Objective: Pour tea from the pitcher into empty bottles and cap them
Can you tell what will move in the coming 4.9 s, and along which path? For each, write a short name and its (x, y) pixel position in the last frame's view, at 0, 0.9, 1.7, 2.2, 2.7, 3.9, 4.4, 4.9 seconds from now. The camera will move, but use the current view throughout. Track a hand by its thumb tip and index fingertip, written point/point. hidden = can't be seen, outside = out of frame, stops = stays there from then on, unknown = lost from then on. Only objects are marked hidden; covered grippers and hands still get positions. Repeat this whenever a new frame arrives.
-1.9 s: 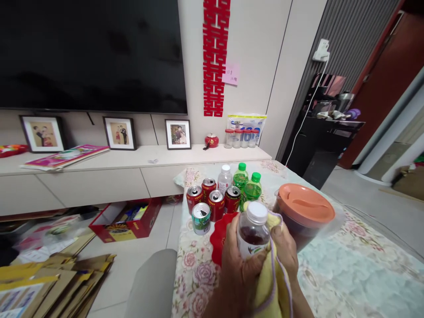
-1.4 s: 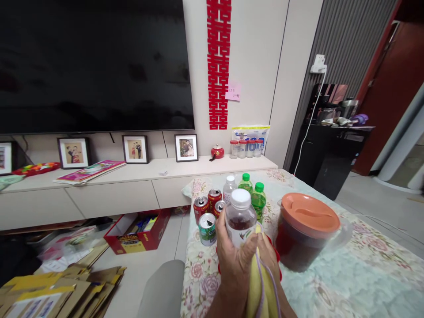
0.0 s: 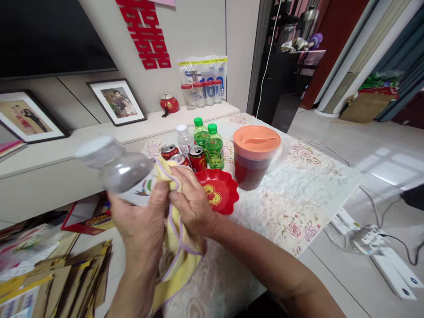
clear tea bottle with white cap: (129, 177) (186, 176) (176, 161) (192, 164) (199, 175) (183, 174) (195, 179) (193, 181)
yellow cloth with purple trim: (176, 243) (205, 204) (208, 207) (210, 208) (209, 202) (204, 209) (206, 203) (214, 210)
left hand: (162, 179)/(137, 173) (196, 179)/(183, 168) (185, 163)/(173, 158) (200, 172)/(183, 159) (188, 184)/(188, 173) (183, 182)/(171, 170) (197, 188)/(188, 176) (195, 188)/(182, 177)
right hand: (167, 193)/(163, 170) (206, 172)/(195, 154) unknown

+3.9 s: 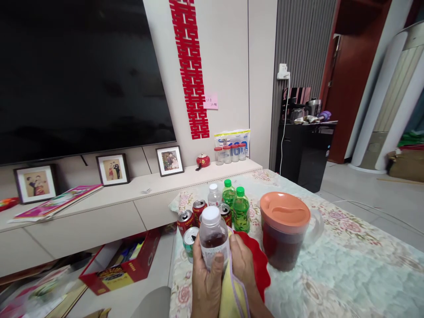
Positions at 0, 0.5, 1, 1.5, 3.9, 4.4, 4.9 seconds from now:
clear tea bottle with white cap: (214, 238) (223, 244) (222, 247) (210, 232) (218, 249) (211, 239) (222, 244)
yellow cloth with purple trim: (233, 290) (237, 281) (244, 294) (232, 298) (242, 283) (234, 298) (237, 294)
left hand: (215, 248)/(202, 230) (226, 256)/(215, 238) (226, 257)/(211, 239) (215, 238)/(201, 228) (222, 258)/(207, 241) (217, 246)/(203, 235) (229, 256)/(213, 239)
right hand: (234, 234)/(220, 238) (240, 242)/(234, 224) (236, 228)/(223, 230) (231, 236)/(221, 242) (237, 230)/(225, 232) (233, 235)/(221, 236) (236, 241)/(230, 221)

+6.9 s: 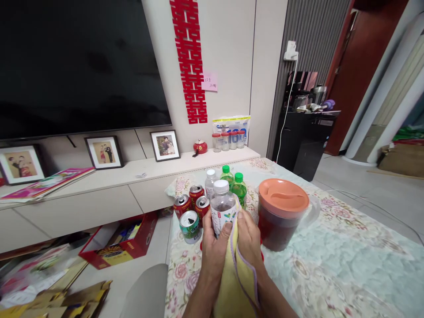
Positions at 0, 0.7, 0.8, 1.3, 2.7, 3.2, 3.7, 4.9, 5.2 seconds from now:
clear tea bottle with white cap: (223, 208) (226, 225) (228, 226) (228, 232) (228, 226) (230, 227) (224, 225) stops
yellow cloth with purple trim: (237, 274) (243, 273) (246, 274) (246, 271) hidden (240, 284) (244, 292) (245, 293) (242, 300)
left hand: (229, 219)/(216, 207) (234, 237)/(217, 220) (234, 237)/(217, 220) (237, 240)/(221, 221) (234, 243)/(217, 219) (240, 243)/(221, 219) (232, 243)/(219, 220) (231, 244)/(218, 218) (234, 244)/(215, 216)

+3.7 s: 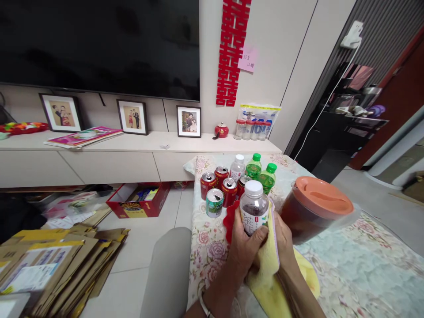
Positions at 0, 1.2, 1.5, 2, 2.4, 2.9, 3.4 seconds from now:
clear tea bottle with white cap: (254, 209) (258, 209) (257, 211) (266, 213) (262, 211) stops
yellow cloth with purple trim: (272, 269) (270, 271) (268, 275) (273, 262) (269, 269) (266, 269) (268, 257)
right hand: (269, 212)/(258, 206) (272, 217)/(260, 214) (268, 228)/(260, 225) (284, 215)/(282, 197) (270, 216)/(259, 215) (270, 227)/(265, 218) (278, 215)/(276, 195)

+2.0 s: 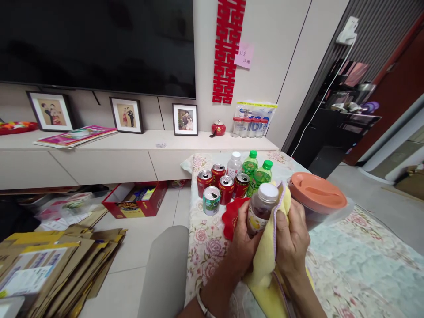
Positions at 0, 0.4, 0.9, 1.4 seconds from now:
yellow cloth with purple trim: (268, 256) (265, 263) (262, 264) (264, 251)
right hand: (280, 211)/(278, 193) (266, 212)/(256, 211) (266, 223)/(261, 214) (274, 210)/(272, 191)

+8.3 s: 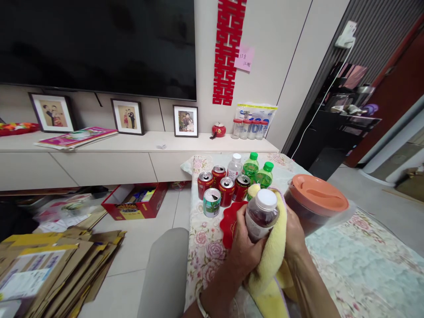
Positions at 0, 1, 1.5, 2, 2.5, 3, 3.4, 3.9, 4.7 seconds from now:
clear tea bottle with white cap: (261, 215) (261, 211) (261, 209) (256, 205) (250, 206) (257, 210) (256, 211) (252, 212) (241, 213)
yellow cloth with purple trim: hidden (262, 256) (272, 255) (260, 255) (264, 254) (269, 255) (270, 255) (275, 252) (269, 263)

